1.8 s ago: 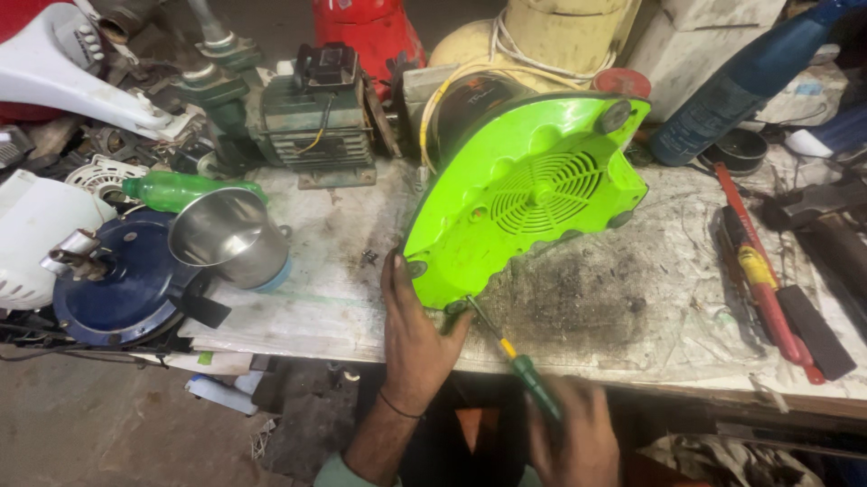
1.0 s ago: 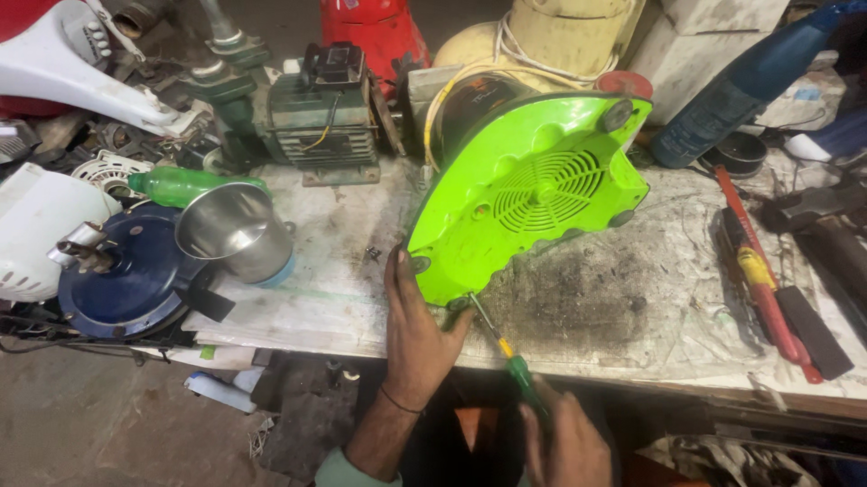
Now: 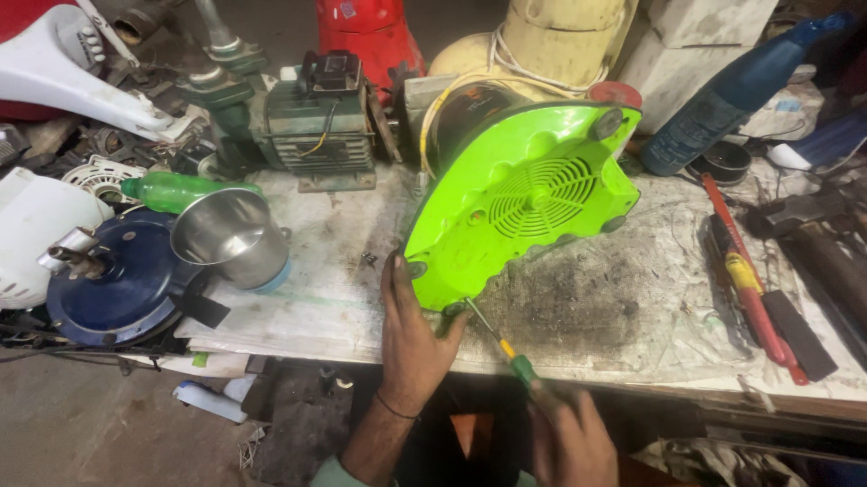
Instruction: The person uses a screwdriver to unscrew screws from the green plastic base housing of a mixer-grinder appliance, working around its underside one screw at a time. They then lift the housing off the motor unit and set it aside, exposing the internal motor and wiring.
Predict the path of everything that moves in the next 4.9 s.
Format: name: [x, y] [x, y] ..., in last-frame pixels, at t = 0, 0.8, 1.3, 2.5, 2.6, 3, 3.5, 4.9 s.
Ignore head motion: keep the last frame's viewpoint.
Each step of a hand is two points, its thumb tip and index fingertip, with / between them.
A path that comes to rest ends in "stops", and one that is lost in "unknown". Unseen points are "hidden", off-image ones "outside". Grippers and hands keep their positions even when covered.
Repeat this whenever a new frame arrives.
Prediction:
black mixer-grinder with green base: [512, 193] [521, 190] [522, 168] stops
green-handled screwdriver: [519, 364] [519, 370] [515, 367] [493, 356] [493, 357] [490, 358] [488, 347] [503, 319]
left hand: [471, 314]/[395, 257] [464, 312]/[403, 267] [471, 325]/[432, 287] [479, 343]/[498, 332] [483, 341]/[496, 334] [478, 343]/[496, 333] [473, 340]/[491, 324] [461, 297]/[462, 263]
right hand: [532, 411]/[535, 384] [524, 411]/[523, 389] [522, 408]/[543, 386] [492, 415]/[498, 403] [511, 406]/[518, 411] [508, 423]/[518, 423] [485, 417]/[491, 410] [510, 359]/[551, 375]

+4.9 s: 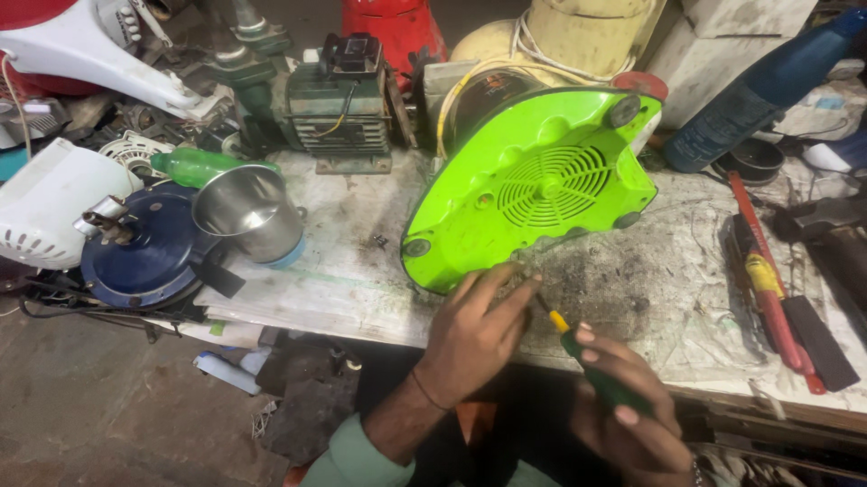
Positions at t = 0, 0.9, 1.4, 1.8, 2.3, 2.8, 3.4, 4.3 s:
black mixer-grinder with green base: [526, 181] [510, 178] [499, 154] [491, 143] [494, 144] [503, 145] [510, 146] [532, 152]
green-handled screwdriver: [572, 340] [547, 305] [569, 311] [556, 301] [544, 279] [553, 272] [558, 265] [585, 286]
left hand: [524, 312]/[528, 279] [427, 235]/[393, 203] [402, 174]/[373, 155] [388, 152]/[357, 136] [393, 155]/[362, 140] [405, 159]/[372, 141] [414, 161]/[383, 142] [443, 178]/[402, 153]
right hand: [578, 380]/[628, 404] [532, 335]/[579, 331] [565, 334]/[625, 364] [549, 325]/[606, 349] [540, 303]/[596, 318] [538, 293]/[597, 299] [568, 311]/[606, 272] [612, 344]/[597, 320]

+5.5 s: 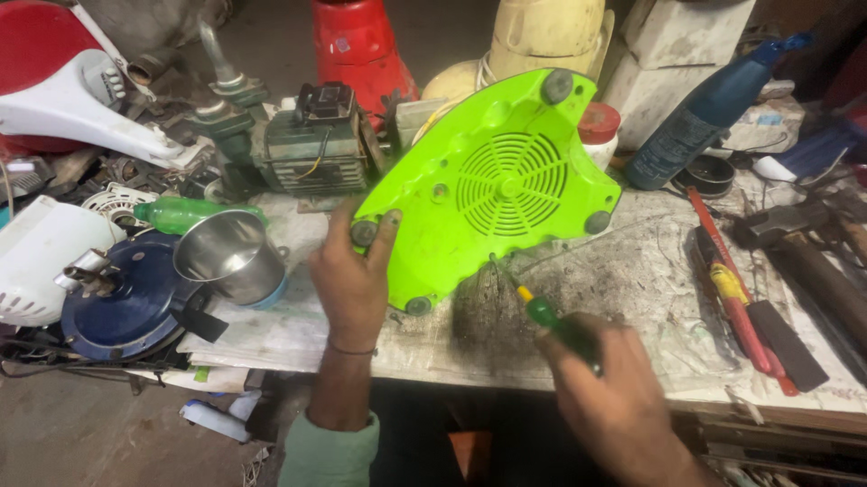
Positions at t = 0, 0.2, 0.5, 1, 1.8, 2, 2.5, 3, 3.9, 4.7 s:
black mixer-grinder with green base: [482, 189] [471, 186] [458, 187] [453, 188] [460, 187] [462, 187] [461, 187] [459, 187] [493, 217] [488, 218]
green-handled screwdriver: [538, 308] [518, 307] [484, 309] [490, 313] [505, 316] [513, 313] [508, 309] [509, 310] [554, 310] [534, 319]
left hand: [394, 214]/[365, 199] [381, 215]/[354, 199] [361, 217]/[337, 200] [357, 218]/[332, 205] [367, 219]/[344, 203] [368, 219]/[345, 204] [369, 219]/[345, 205] [367, 219]/[343, 204] [416, 273]/[381, 243] [411, 272]/[373, 238]
right hand: [554, 358]/[545, 337] [529, 342]/[534, 340] [467, 344]/[485, 354] [475, 318]/[491, 367] [503, 327]/[548, 376] [489, 335]/[528, 356] [480, 348]/[517, 354] [502, 335]/[547, 376] [555, 321]/[613, 336] [537, 343]/[574, 328]

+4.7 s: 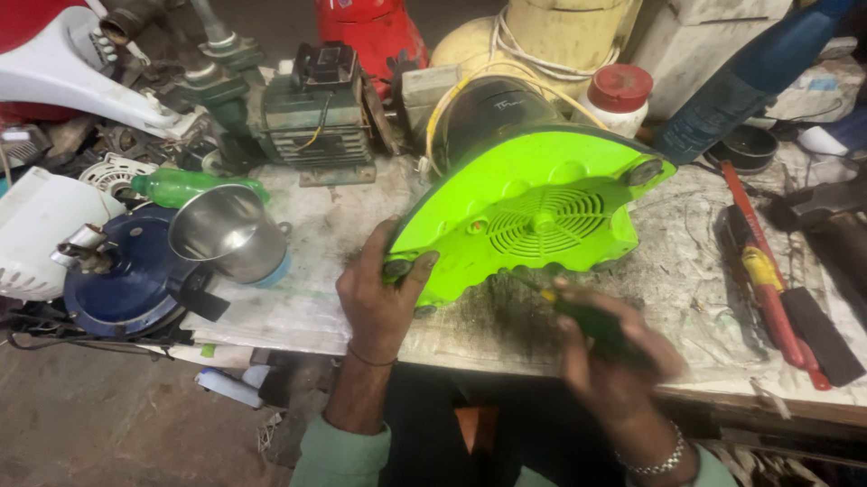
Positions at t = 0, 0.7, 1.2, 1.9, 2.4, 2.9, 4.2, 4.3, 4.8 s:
black mixer-grinder with green base: [518, 198] [515, 197] [510, 197] [511, 204] [505, 204] [505, 207] stops
green-handled screwdriver: [565, 306] [559, 310] [589, 308] [695, 306] [727, 288] [663, 293] stops
small thin screwdriver: hidden hidden hidden hidden hidden [705, 261] [570, 267] [539, 258] [498, 259]
red and yellow pliers: [759, 268] [759, 268] [759, 268] [759, 268] [759, 268] [748, 279] [724, 282] stops
left hand: [434, 253]/[394, 217] [429, 248]/[390, 215] [509, 294]/[497, 257] [467, 244]/[440, 199] [462, 246]/[436, 202] [458, 245]/[436, 207] [461, 246]/[441, 213] [461, 247]/[442, 211] [458, 247]/[452, 183]
right hand: [567, 331]/[610, 318] [562, 320]/[620, 332] [582, 333]/[633, 355] [694, 327]/[745, 342] [736, 317]/[772, 309] [704, 294]/[713, 303] [562, 274]/[552, 245] [542, 273]/[535, 235] [507, 287]/[506, 258]

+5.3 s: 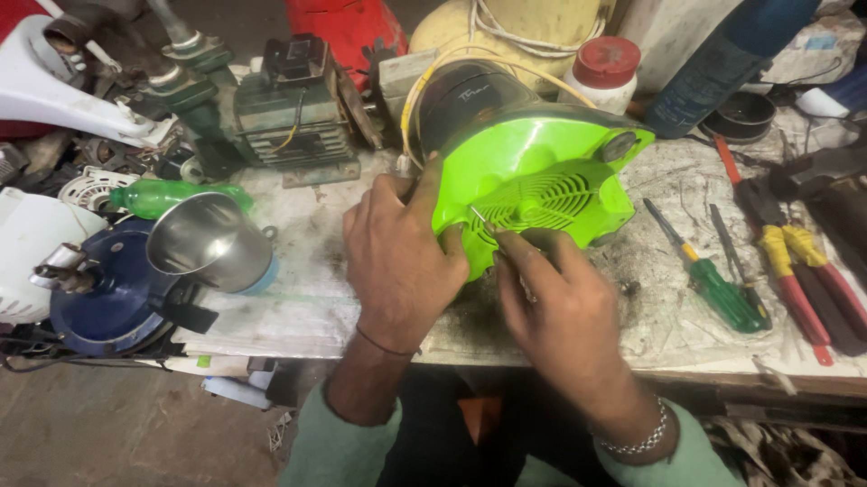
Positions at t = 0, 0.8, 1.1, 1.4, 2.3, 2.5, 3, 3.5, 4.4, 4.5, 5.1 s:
black mixer-grinder with green base: [508, 181] [514, 177] [526, 170] [528, 168] [532, 166] [533, 163] [532, 168] stops
small thin screwdriver: [493, 231] [496, 230] [513, 230] [515, 218] [537, 229] [531, 222] [524, 218] [528, 231] [523, 238] [522, 229] [520, 237]
left hand: [455, 226]/[438, 158] [476, 216]/[442, 156] [494, 216]/[458, 155] [502, 217]/[461, 160] [505, 205]/[468, 141] [501, 204]/[474, 145] [507, 211]/[472, 149] [506, 217]/[471, 154] [504, 224]/[469, 159] stops
right hand: [501, 265]/[503, 231] [501, 250]/[498, 219] [518, 248]/[524, 224] [531, 250]/[520, 216] [536, 243]/[544, 219] [537, 243]/[541, 225] [553, 255]/[529, 213] [538, 259]/[545, 240] [531, 269]/[535, 238] [538, 265]/[530, 227] [530, 269]/[531, 247]

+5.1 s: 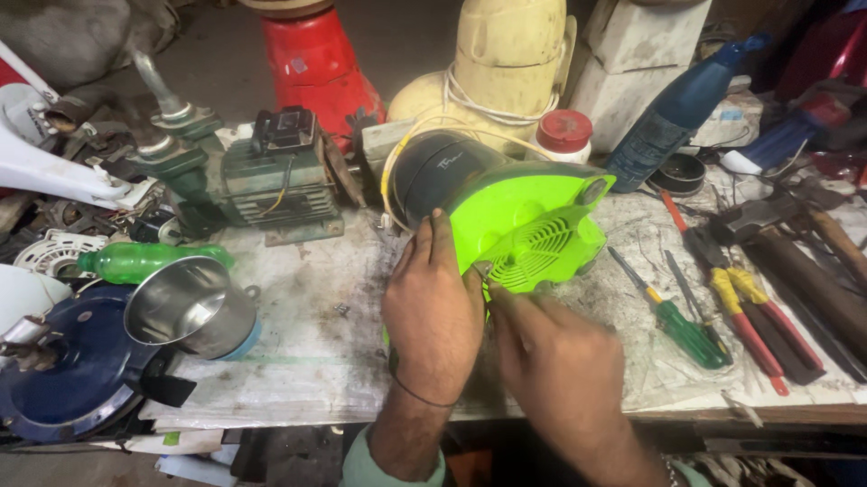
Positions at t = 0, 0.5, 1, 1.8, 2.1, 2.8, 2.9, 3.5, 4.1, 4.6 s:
right hand: [503, 317]/[501, 295] [498, 316]/[513, 291] [502, 324]/[503, 293] [496, 322]/[491, 287] [498, 326]/[496, 288] [491, 314]/[489, 289] [493, 317]/[487, 283] [498, 323]/[493, 290] stops

